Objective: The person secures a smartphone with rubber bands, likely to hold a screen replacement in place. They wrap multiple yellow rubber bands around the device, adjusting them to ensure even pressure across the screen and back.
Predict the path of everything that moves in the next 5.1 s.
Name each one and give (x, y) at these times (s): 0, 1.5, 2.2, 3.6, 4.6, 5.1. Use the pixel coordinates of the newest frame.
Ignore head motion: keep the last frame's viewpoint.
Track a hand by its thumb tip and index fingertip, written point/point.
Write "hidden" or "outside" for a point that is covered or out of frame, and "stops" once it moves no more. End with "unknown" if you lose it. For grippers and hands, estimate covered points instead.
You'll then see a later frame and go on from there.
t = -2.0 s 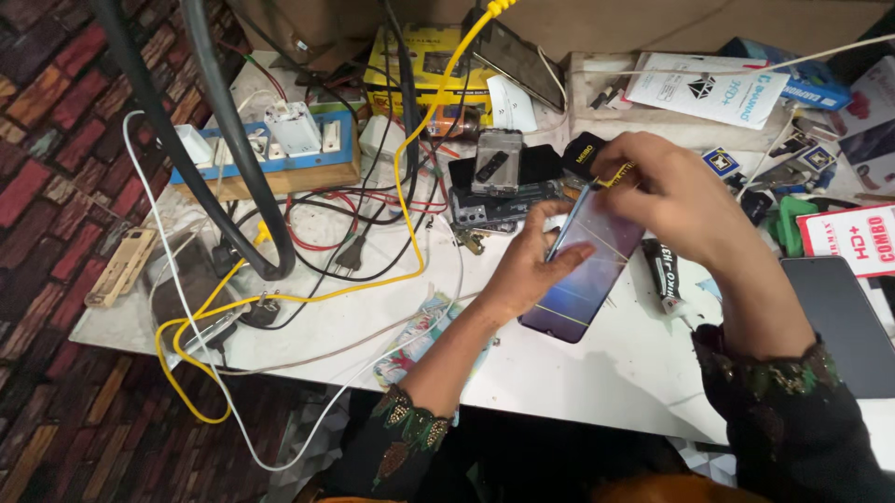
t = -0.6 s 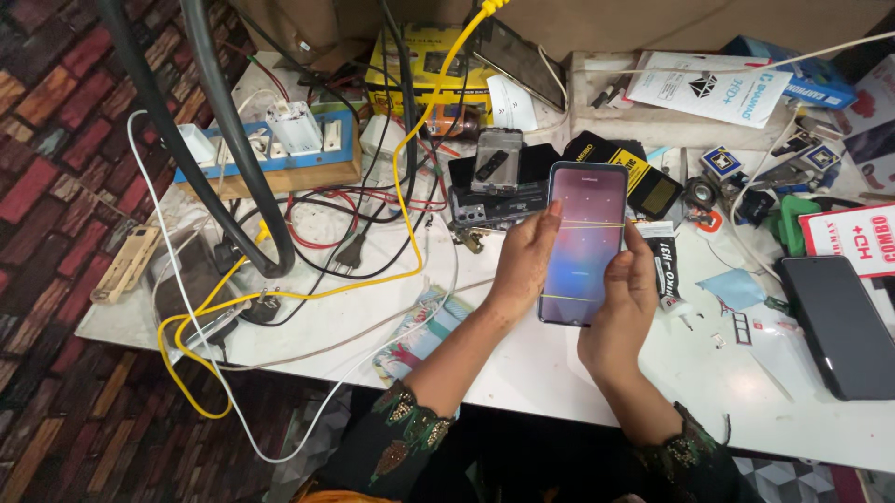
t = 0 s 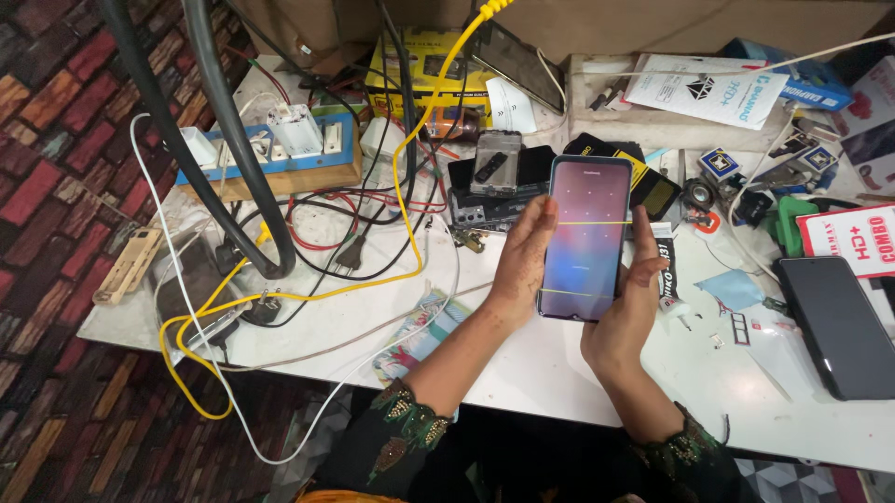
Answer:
smartphone with lit screen: (583, 239) (601, 230) (588, 233) (534, 206) (521, 207) (553, 244)
yellow rubber band: (576, 293) (590, 290) (583, 293) (540, 258) (529, 257) (548, 290)
yellow rubber band: (590, 222) (604, 231) (592, 240) (537, 209) (526, 207) (555, 242)
left hand: (548, 205)/(569, 204) (562, 222)/(582, 220) (553, 217)/(569, 207) (497, 192)/(510, 180) (504, 190)/(509, 175) (533, 207)/(568, 208)
right hand: (671, 262)/(635, 212) (707, 275)/(651, 215) (692, 271)/(632, 255) (625, 218)/(624, 239) (588, 226)/(581, 218) (598, 215)/(594, 205)

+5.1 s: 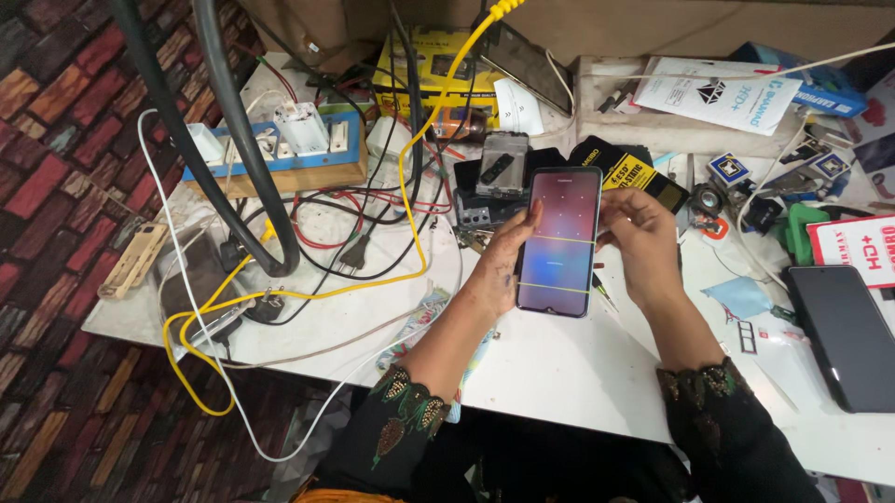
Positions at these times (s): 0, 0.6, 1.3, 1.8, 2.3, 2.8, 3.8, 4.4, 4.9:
smartphone with lit screen: (559, 242) (552, 233) (559, 239) (560, 239) (561, 237) (555, 239) (574, 265) stops
yellow rubber band: (554, 288) (542, 280) (546, 287) (548, 287) (549, 287) (549, 286) (555, 309) stops
yellow rubber band: (562, 240) (555, 232) (564, 239) (565, 239) (566, 237) (558, 236) (580, 263) stops
left hand: (540, 205)/(575, 206) (535, 204)/(533, 165) (554, 210)/(542, 164) (552, 210)/(541, 167) (554, 211)/(539, 164) (538, 201)/(554, 196) (567, 226)/(580, 228) (565, 236)/(575, 230) (574, 236)/(580, 225)
right hand: (605, 214)/(602, 203) (586, 251)/(598, 171) (597, 245)/(604, 180) (595, 250)/(597, 181) (599, 250)/(599, 184) (610, 209)/(596, 202) (587, 226)/(584, 212) (644, 212)/(640, 201) (665, 187)/(624, 183)

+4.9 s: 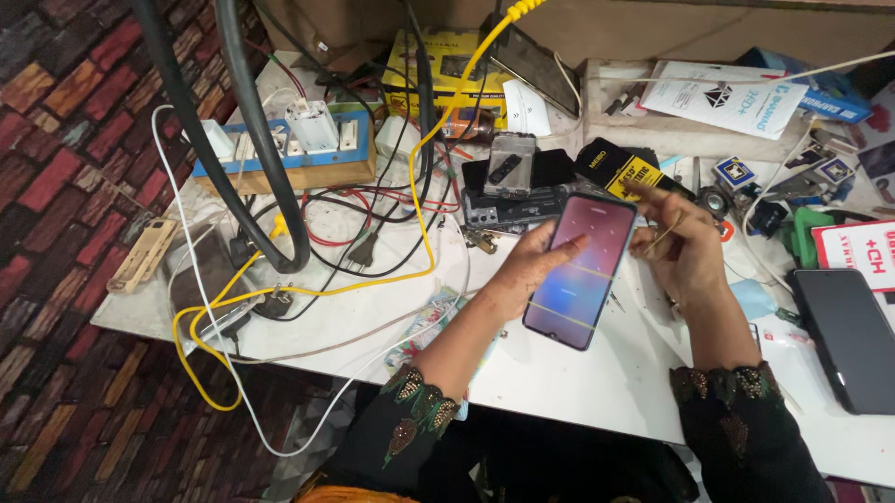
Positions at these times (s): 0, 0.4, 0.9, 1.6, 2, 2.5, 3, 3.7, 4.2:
smartphone with lit screen: (579, 271) (592, 292) (579, 267) (571, 236) (576, 240) (602, 285) (598, 289) (576, 259) (577, 266)
yellow rubber band: (562, 314) (567, 335) (569, 314) (572, 290) (574, 294) (576, 328) (578, 330) (567, 307) (567, 311)
yellow rubber band: (586, 271) (599, 297) (585, 270) (579, 239) (582, 245) (610, 286) (607, 287) (579, 259) (580, 264)
yellow rubber band: (660, 235) (616, 222) (594, 220) (607, 192) (603, 195) (624, 230) (623, 237) (587, 209) (590, 217)
left hand: (586, 240)/(591, 229) (602, 272)/(607, 237) (585, 241)/(588, 229) (562, 215)/(559, 199) (572, 223)/(566, 201) (602, 262)/(604, 215) (606, 264)/(614, 234) (552, 211)/(579, 211) (558, 212)/(583, 218)
right hand: (678, 193)/(635, 189) (610, 238)/(596, 217) (611, 222)/(607, 226) (675, 195)/(711, 169) (658, 172)/(675, 165) (614, 207)/(625, 175) (580, 207)/(589, 193) (632, 242)/(635, 208) (632, 240)/(635, 224)

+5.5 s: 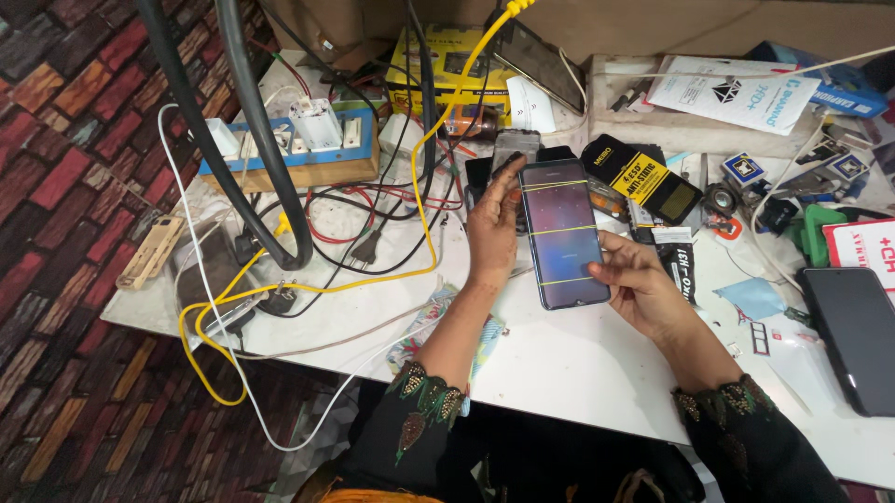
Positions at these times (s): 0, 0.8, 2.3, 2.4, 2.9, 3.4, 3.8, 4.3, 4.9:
smartphone with lit screen: (565, 233) (568, 234) (561, 231) (561, 231) (555, 229) (555, 250) (560, 254) (560, 258) (527, 222)
yellow rubber band: (571, 279) (573, 278) (563, 279) (562, 277) (554, 273) (552, 292) (553, 299) (554, 301) (543, 258)
yellow rubber band: (564, 231) (566, 228) (561, 227) (561, 227) (555, 225) (556, 244) (562, 250) (562, 254) (526, 216)
yellow rubber band: (555, 184) (558, 182) (559, 182) (558, 182) (554, 181) (561, 201) (569, 208) (572, 212) (508, 180)
left hand: (517, 193)/(522, 160) (515, 199)/(524, 157) (521, 197)/(513, 167) (522, 195)/(517, 168) (523, 192)/(527, 170) (520, 202)/(570, 203) (532, 202)/(573, 212) (536, 202)/(575, 218) (475, 191)/(518, 180)
right hand: (589, 270)/(571, 238) (596, 270)/(575, 237) (586, 272)/(571, 236) (585, 271)/(570, 236) (577, 267)/(561, 233) (610, 229)/(615, 205) (599, 231)/(603, 218) (599, 235)/(605, 223) (565, 272)/(549, 256)

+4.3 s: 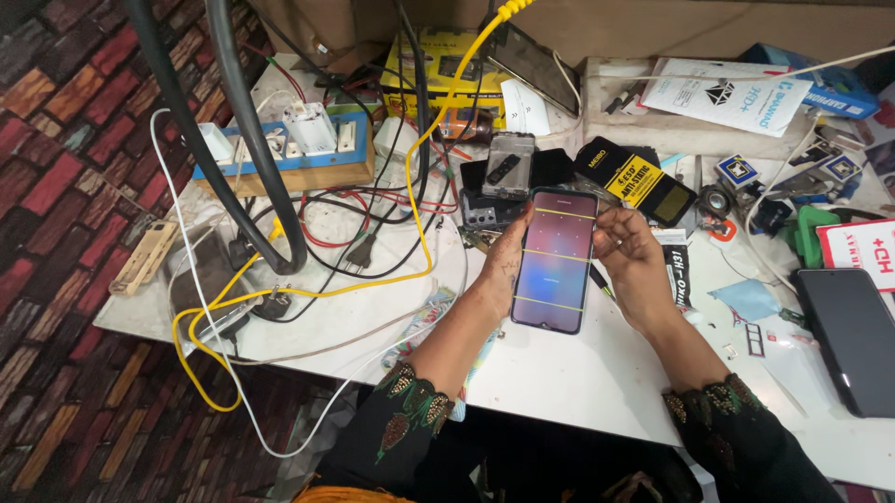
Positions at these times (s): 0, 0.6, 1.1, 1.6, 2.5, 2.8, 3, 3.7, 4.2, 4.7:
smartphone with lit screen: (554, 260) (520, 224) (628, 247) (580, 249) (578, 227) (579, 225) (579, 225) (537, 201) (583, 178) (599, 169)
yellow rubber band: (548, 303) (537, 261) (675, 230) (593, 200) (568, 180) (571, 178) (572, 176) (522, 158) (582, 129) (601, 119)
yellow rubber band: (555, 256) (519, 219) (621, 250) (582, 250) (578, 224) (581, 223) (580, 222) (539, 201) (583, 177) (599, 169)
yellow rubber band: (565, 214) (501, 182) (571, 266) (567, 293) (586, 269) (586, 269) (584, 269) (553, 243) (584, 222) (596, 215)
left hand: (529, 204)/(569, 219) (468, 194)/(511, 182) (533, 204)/(581, 230) (569, 225)/(580, 229) (553, 239)/(567, 195) (556, 231)/(571, 196) (553, 226)/(569, 197) (509, 195)/(522, 183) (546, 216)/(544, 187) (571, 238)/(562, 192)
right hand: (592, 237)/(598, 224) (558, 274)/(543, 258) (696, 212)/(677, 203) (660, 174)/(628, 183) (624, 242)/(602, 203) (626, 234)/(601, 196) (620, 237)/(599, 199) (567, 274)/(557, 224) (595, 255)/(597, 211) (603, 257)/(603, 203)

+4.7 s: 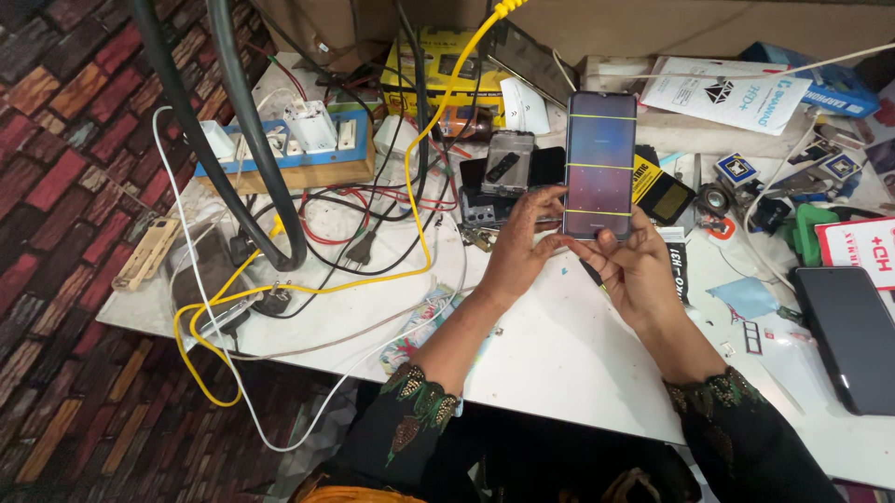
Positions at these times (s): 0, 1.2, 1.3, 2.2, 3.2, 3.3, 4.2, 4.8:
smartphone with lit screen: (600, 166) (571, 177) (571, 178) (548, 190) (582, 246) (581, 246) (562, 229) (561, 212)
yellow rubber band: (603, 116) (570, 131) (569, 128) (543, 141) (590, 199) (590, 199) (563, 183) (546, 165)
yellow rubber band: (600, 166) (571, 180) (571, 180) (550, 193) (582, 249) (583, 249) (562, 231) (563, 210)
yellow rubber band: (597, 212) (573, 228) (572, 228) (553, 238) (573, 293) (574, 294) (562, 276) (575, 253)
left hand: (571, 235)/(563, 189) (548, 207)/(533, 179) (546, 206)/(528, 179) (500, 185)/(513, 164) (551, 213)/(555, 180) (554, 214)/(556, 181) (532, 201)/(544, 184) (546, 215)/(520, 173)
right hand: (603, 255)/(604, 201) (582, 265)/(583, 207) (581, 267)/(582, 208) (565, 271)/(565, 218) (656, 220)/(628, 203) (656, 219)/(628, 201) (647, 208)/(628, 196) (627, 216)/(582, 208)

